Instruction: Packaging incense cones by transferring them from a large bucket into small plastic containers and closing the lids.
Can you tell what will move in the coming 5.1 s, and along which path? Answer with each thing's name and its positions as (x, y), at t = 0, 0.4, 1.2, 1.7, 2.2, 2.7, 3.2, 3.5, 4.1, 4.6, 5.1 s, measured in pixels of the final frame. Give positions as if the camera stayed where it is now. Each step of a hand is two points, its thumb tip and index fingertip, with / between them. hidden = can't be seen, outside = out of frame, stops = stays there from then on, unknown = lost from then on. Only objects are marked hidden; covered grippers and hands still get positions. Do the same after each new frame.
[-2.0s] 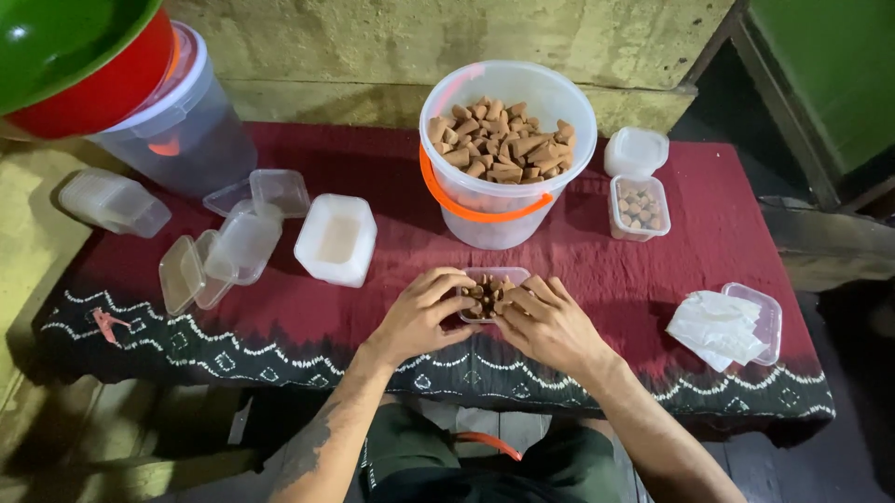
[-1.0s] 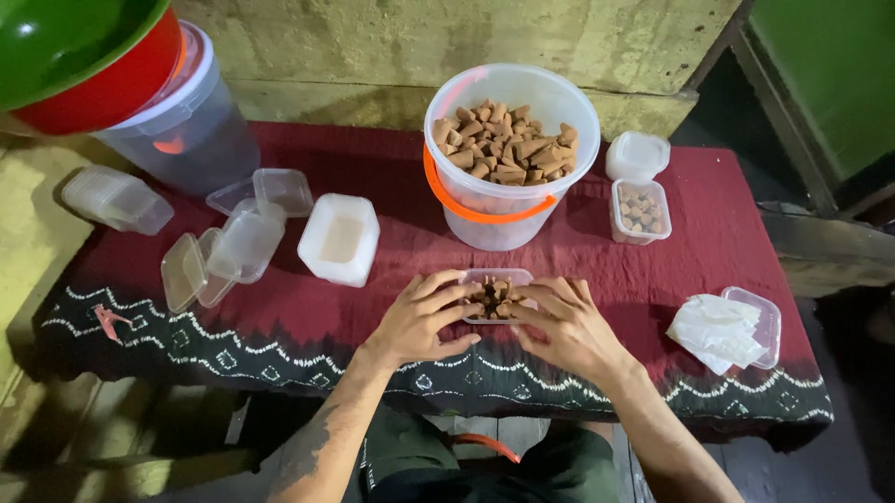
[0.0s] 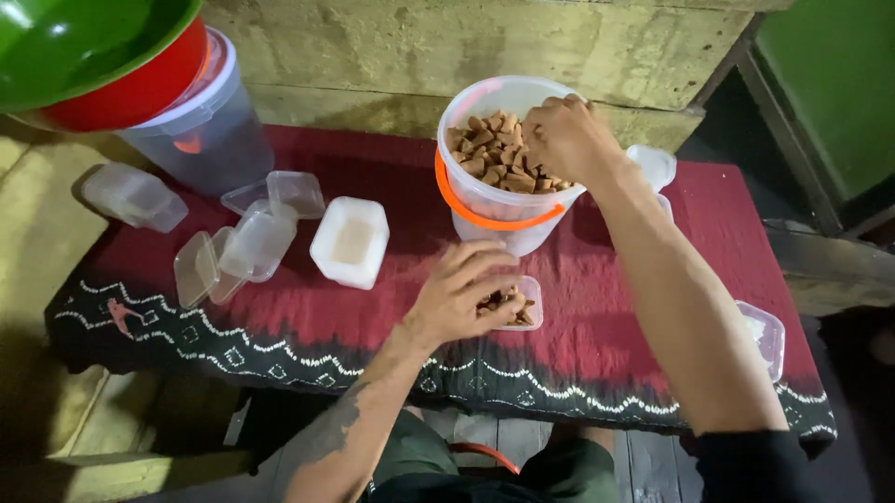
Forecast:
brown incense cone: hidden hidden (524, 120) (550, 167) (551, 177) (556, 177) (561, 175) (563, 177) (566, 166) (567, 162) (563, 168)
left hand: (522, 301)/(519, 282) (521, 331)/(520, 307) (496, 293)/(493, 269) (553, 182)/(550, 142) (555, 188)/(545, 160) (558, 185)/(559, 166) (557, 181)/(558, 158) (559, 187)/(553, 165) (566, 178)/(565, 172) (554, 180)/(558, 169) (560, 185)/(546, 151)
right hand: (533, 140)/(538, 143) (499, 120)/(491, 114) (510, 126)/(511, 119) (559, 178)/(562, 156) (564, 187)/(567, 171) (566, 188)/(565, 171) (575, 181)/(573, 161) (578, 184)/(575, 161) (584, 174)/(574, 151) (570, 177)/(585, 146) (567, 181)/(578, 150)

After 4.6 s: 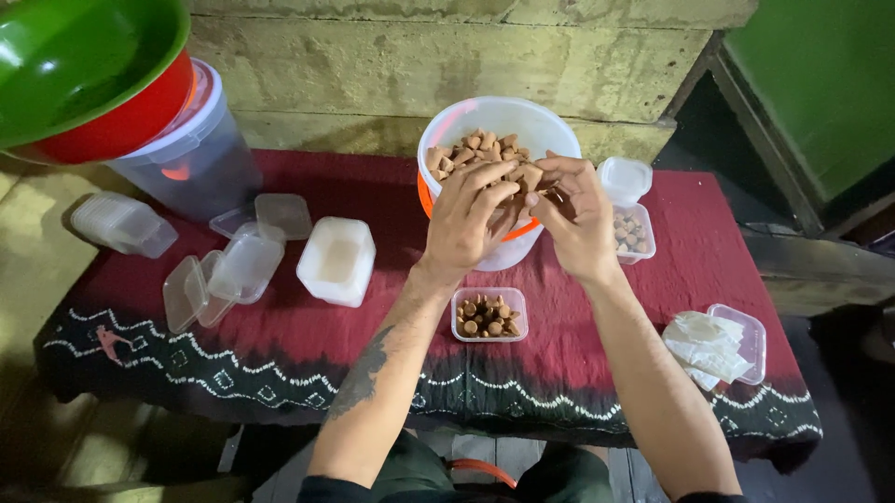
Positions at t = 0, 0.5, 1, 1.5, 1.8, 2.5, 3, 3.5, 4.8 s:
brown incense cone: (531, 176) (528, 182) (524, 196) (529, 205) (544, 202) (525, 262) (515, 296) hidden hidden
left hand: (521, 194)/(522, 183) (525, 198)/(509, 167) (524, 208)/(521, 182) (533, 215)/(534, 190) (553, 206)/(552, 186) (524, 255)/(523, 238) (511, 298)/(504, 276) (487, 344)/(473, 279) (487, 347)/(467, 282)
right hand: (536, 190)/(548, 160) (535, 194)/(541, 164) (537, 203)/(557, 184) (538, 207)/(546, 192) (550, 204)/(559, 191) (521, 260)/(525, 236) (521, 303)/(521, 285) (515, 301)/(517, 296) (522, 314)/(517, 302)

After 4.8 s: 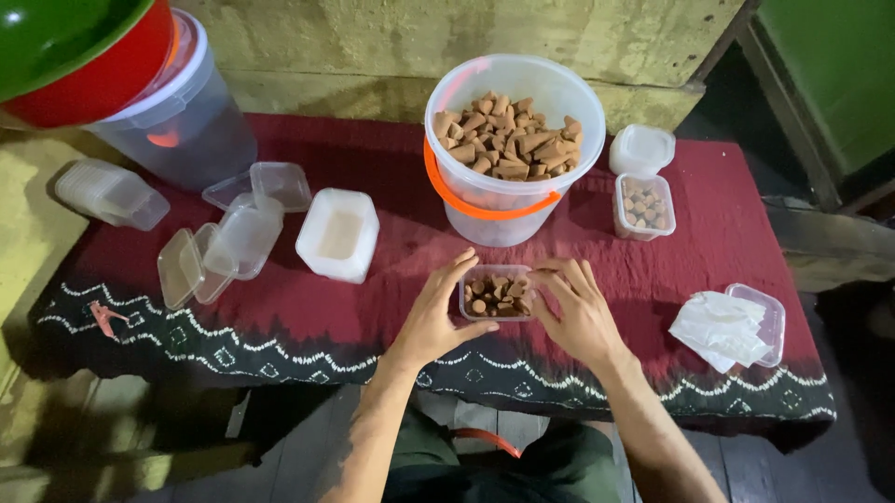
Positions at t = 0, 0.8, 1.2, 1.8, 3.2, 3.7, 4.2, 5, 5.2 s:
clear plastic lid: (243, 240) hidden hidden hidden (500, 280) (496, 288) (498, 289) stops
clear plastic lid: (280, 186) (280, 186) (280, 170) (304, 179) (323, 185) stops
left hand: (496, 327)/(476, 259) (298, 217)/(288, 188) (281, 187)/(278, 175) (298, 197)/(308, 187) (463, 291)/(477, 290) (466, 298)/(485, 298) (472, 329)/(472, 257) (478, 289)/(460, 278) (480, 294)/(464, 279)
right hand: (534, 293)/(528, 280) (537, 323)/(531, 313) (547, 334)/(542, 320) (545, 332)/(543, 320) (535, 311)/(533, 256) (508, 317)/(518, 266) (508, 330)/(518, 263) (516, 299)/(528, 279) (517, 300)/(534, 289)

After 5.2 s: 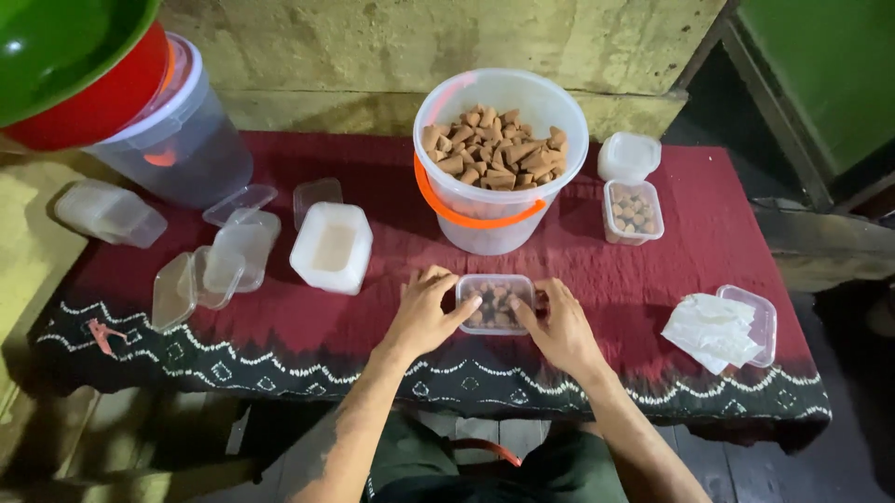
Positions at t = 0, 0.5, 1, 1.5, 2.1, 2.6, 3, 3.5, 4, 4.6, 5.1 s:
clear plastic container with incense cones: (495, 305) (494, 330) (545, 312) (646, 198) stops
clear plastic lid: (495, 303) (493, 327) (545, 307) (649, 192) stops
clear plastic container: (331, 243) (331, 243) (331, 243) (331, 243) (331, 243) (331, 243) (331, 243) (328, 240) (329, 242) (328, 241) (427, 253)
left hand: (475, 302)/(459, 288) (492, 297)/(489, 277) (459, 282)/(472, 267) (443, 329)/(450, 316) (430, 335)/(437, 321) (355, 277)/(348, 260) (357, 275)/(311, 241) (365, 272)/(271, 254) (355, 263)/(263, 253) (361, 256)/(274, 243) (363, 276)/(258, 258)
right hand: (512, 307)/(529, 296) (514, 337)/(525, 301) (583, 330)/(579, 305) (670, 205)/(681, 209) (666, 205)/(676, 214) (605, 282)/(607, 278) (434, 341)/(434, 336) (324, 272)/(335, 278) (325, 273)/(337, 282) (323, 264)/(329, 267) (441, 299)/(434, 296)

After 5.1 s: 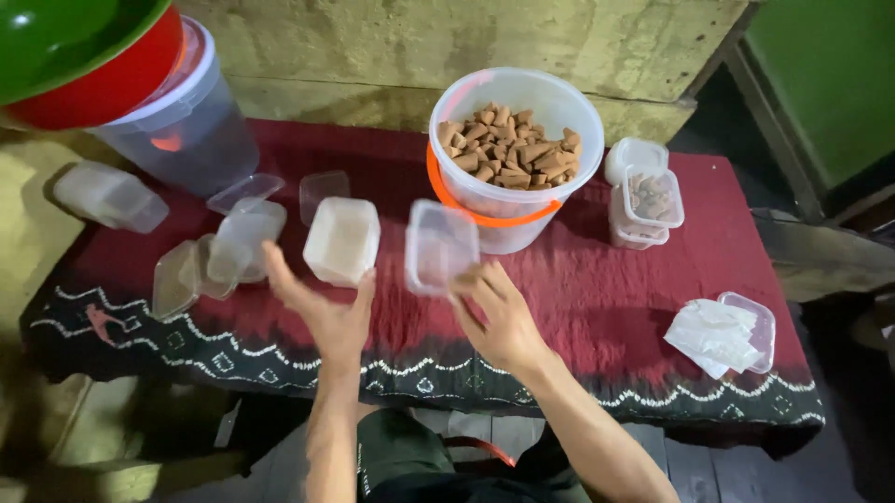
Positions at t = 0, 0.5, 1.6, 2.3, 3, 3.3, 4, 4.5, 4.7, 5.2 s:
clear plastic container: (442, 249) (491, 311) (501, 311) stops
brown incense cone: hidden hidden hidden hidden (512, 111) (548, 161) (550, 156) (535, 159) (537, 161) (546, 171)
left hand: (375, 270)/(271, 247) (459, 330)/(475, 270) (493, 362)/(471, 275) (454, 337)/(452, 272) (455, 333)/(450, 273) (478, 271)/(469, 232) (539, 165)/(544, 140) (537, 170)/(534, 141) (536, 169)/(537, 144) (551, 181)/(546, 139)
right hand: (454, 295)/(447, 291) (529, 339)/(503, 331) (532, 157)/(532, 147) (507, 125)/(490, 105) (504, 119)/(506, 99) (558, 145)/(556, 124) (569, 155)/(561, 148) (562, 157)/(561, 155) (558, 164)/(560, 157) (553, 166)/(550, 160)

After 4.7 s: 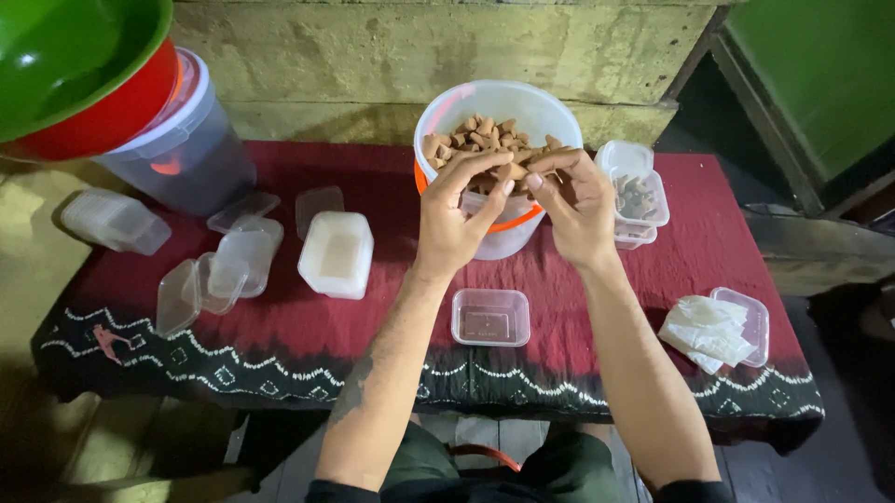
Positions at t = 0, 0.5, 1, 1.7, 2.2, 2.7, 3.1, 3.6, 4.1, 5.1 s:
brown incense cone: (513, 172) (522, 181) (512, 174) (524, 158) (520, 161) (514, 203) (480, 299) (473, 303) stops
left hand: (511, 180)/(510, 156) (527, 190)/(517, 151) (500, 164)/(489, 146) (488, 151)/(493, 129) (508, 153)/(501, 154) (505, 209)/(502, 186) (476, 343)/(474, 257) (474, 361)/(468, 280) stops
right hand: (535, 174)/(537, 167) (530, 176)/(527, 170) (516, 183)/(524, 159) (549, 158)/(541, 165) (546, 155)/(543, 175) (535, 202)/(532, 205) (488, 301)/(485, 299) (470, 306)/(472, 309) (473, 306)/(484, 305) (473, 309)/(488, 311)

